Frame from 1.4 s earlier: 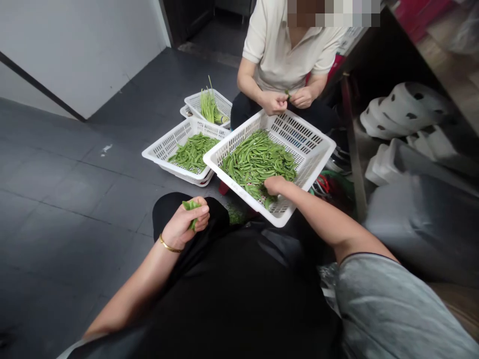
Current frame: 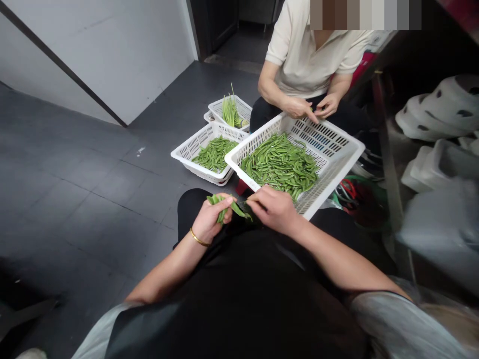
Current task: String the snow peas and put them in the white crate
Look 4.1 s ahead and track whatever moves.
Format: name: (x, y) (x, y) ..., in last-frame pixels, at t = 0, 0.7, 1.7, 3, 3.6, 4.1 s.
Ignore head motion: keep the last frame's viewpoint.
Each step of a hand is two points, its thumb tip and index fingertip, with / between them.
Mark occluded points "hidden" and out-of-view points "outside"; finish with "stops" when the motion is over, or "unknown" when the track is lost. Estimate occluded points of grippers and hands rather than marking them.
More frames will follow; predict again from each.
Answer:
bunch of snow peas: (218, 206) (227, 221) (218, 205) (227, 214) (212, 208) (227, 210)
green snow pea pod: hidden hidden (279, 187) (243, 214) (234, 201) (239, 218)
left hand: (233, 198)/(233, 202) (241, 226)/(238, 228) (227, 199)/(225, 196) (242, 206)/(244, 210) (232, 202)/(231, 198) (245, 216)/(242, 217)
right hand: (252, 201)/(252, 206) (246, 207)/(246, 214) (278, 185)/(282, 188) (249, 202)/(248, 206) (243, 205)/(242, 209) (244, 213)/(244, 217)

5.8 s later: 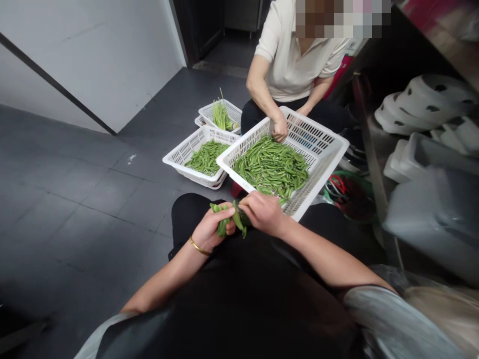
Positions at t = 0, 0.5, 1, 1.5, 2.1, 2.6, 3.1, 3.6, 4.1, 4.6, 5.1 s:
bunch of snow peas: (221, 218) (203, 211) (195, 209) (179, 198) (205, 206) (220, 222) (206, 214) (212, 223) (223, 216) (198, 201) (221, 213)
green snow pea pod: (239, 219) (225, 208) (230, 220) hidden hidden hidden hidden hidden hidden hidden hidden
green snow pea pod: hidden hidden hidden hidden (271, 183) (239, 225) (229, 207) (229, 199) (233, 214) hidden hidden
left hand: (235, 209)/(230, 214) (221, 209)/(218, 206) (219, 215)/(219, 203) (181, 186)/(181, 191) (224, 197)/(223, 199) (240, 218)/(237, 218) (225, 206)/(225, 203) (227, 216)/(225, 208) (230, 206)/(228, 207) (204, 193)/(206, 186) (232, 206)/(226, 204)
right hand: (244, 205)/(245, 208) (239, 213)/(240, 213) (234, 211)/(238, 218) (258, 204)/(253, 199) (271, 187)/(274, 191) (245, 208)/(246, 209) (263, 191)/(263, 196) (242, 202)/(241, 208) (242, 204)/(239, 208) (256, 184)/(255, 182) (254, 187)/(254, 180)

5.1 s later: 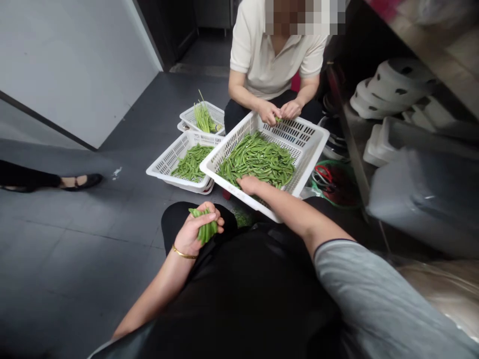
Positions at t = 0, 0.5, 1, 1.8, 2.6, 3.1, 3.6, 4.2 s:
bunch of snow peas: (205, 225) (205, 227) (219, 214) (214, 228) (205, 252) (171, 204) (186, 162) hidden
green snow pea pod: hidden (261, 168) (230, 194) (230, 222) (215, 243) hidden hidden hidden
left hand: (216, 217)/(210, 215) (221, 215)/(218, 218) (230, 196)/(231, 200) (227, 217)/(229, 220) (223, 253)/(224, 247) (173, 187)/(174, 192) (176, 161)/(177, 161) (225, 199)/(230, 203)
right hand: (243, 189)/(242, 182) (260, 170)/(261, 166) (240, 209)/(226, 203) (233, 236)/(234, 241) (230, 240)/(234, 240) (238, 224)/(236, 227) (243, 177)/(246, 176) (235, 213)/(229, 213)

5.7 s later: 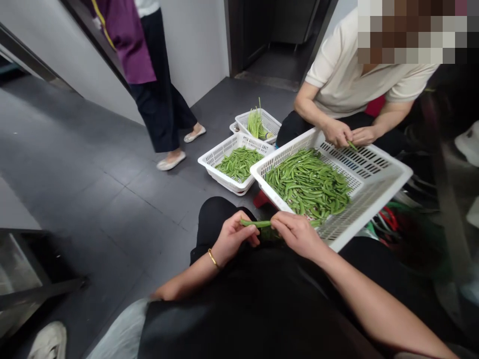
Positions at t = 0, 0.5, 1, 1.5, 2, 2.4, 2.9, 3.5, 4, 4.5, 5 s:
small bunch of snow peas: (256, 223) (244, 211) (234, 201) (246, 204) (265, 220) (254, 219) (264, 240) (264, 241) (231, 204) (248, 212) (259, 221)
green snow pea pod: hidden hidden hidden hidden (273, 227) (263, 218) (277, 229) (271, 239) hidden hidden hidden
left hand: (258, 227)/(252, 230) (271, 234)/(266, 244) (232, 191)/(236, 192) (262, 208)/(264, 210) (275, 221)/(273, 227) (267, 213)/(265, 215) (275, 237)/(271, 240) (278, 246)/(274, 250) (234, 195)/(237, 192) (261, 209)/(263, 206) (276, 227)/(274, 233)
right hand: (271, 222)/(273, 232) (264, 228)/(268, 234) (283, 229)/(279, 223) (298, 193)/(301, 195) (273, 227)/(278, 232) (273, 236)/(275, 237) (299, 236)/(299, 244) (275, 233)/(280, 244) (287, 225)/(281, 219) (294, 190)/(298, 191) (283, 224)/(282, 224)

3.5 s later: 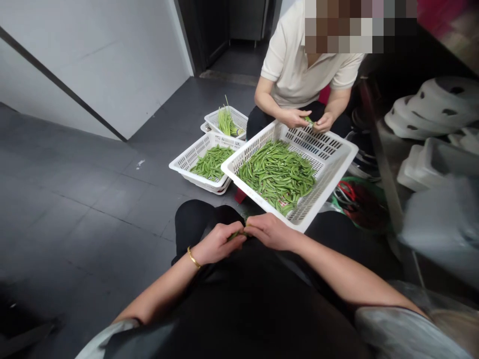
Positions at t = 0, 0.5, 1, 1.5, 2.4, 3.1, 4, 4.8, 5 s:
small bunch of snow peas: (234, 236) (199, 207) (217, 212) (227, 219) (236, 225) (221, 226) (220, 220) (230, 230) (236, 226)
green snow pea pod: hidden hidden hidden (241, 232) (243, 222) (240, 228) hidden hidden hidden
left hand: (247, 239)/(246, 243) (200, 197)/(205, 194) (229, 206)/(232, 203) (244, 220)/(244, 227) (243, 214)/(241, 222) (238, 233)/(233, 238) (228, 213)/(230, 212) (244, 218)/(247, 221) (246, 208)/(248, 216)
right hand: (244, 227)/(251, 236) (257, 216)/(253, 212) (265, 182)/(269, 182) (250, 217)/(250, 217) (251, 211)/(255, 218) (243, 222)/(246, 228) (264, 192)/(263, 191) (270, 183)/(273, 184) (254, 218)/(249, 211)

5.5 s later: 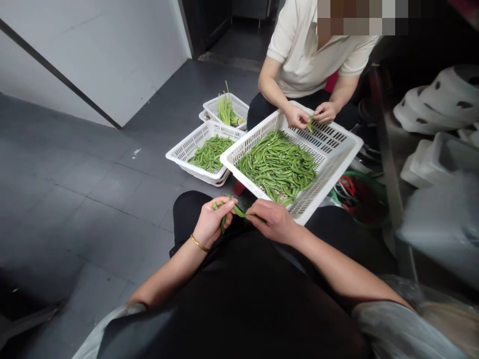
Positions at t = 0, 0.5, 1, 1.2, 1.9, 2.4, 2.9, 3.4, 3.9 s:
small bunch of snow peas: (220, 213) (226, 223) (220, 218) (193, 201) (228, 213) (228, 229) (220, 218) (212, 211) (204, 205)
green snow pea pod: (238, 210) (238, 227) (238, 218) hidden hidden hidden hidden hidden hidden
green snow pea pod: hidden hidden hidden hidden (246, 208) (238, 224) (235, 210) hidden hidden
left hand: (236, 203)/(237, 203) (241, 220)/(245, 223) (234, 216)/(237, 213) (199, 190)/(201, 194) (245, 202)/(246, 207) (240, 220)/(246, 224) (231, 205)/(234, 215) (239, 234)/(240, 229) (213, 194)/(213, 191)
right hand: (248, 219)/(247, 221) (257, 210)/(254, 201) (249, 215)/(249, 223) (257, 211)/(254, 208) (254, 214)/(248, 214) (246, 213)/(247, 217) (265, 201)/(264, 203) (242, 227)/(246, 228) (261, 195)/(262, 196)

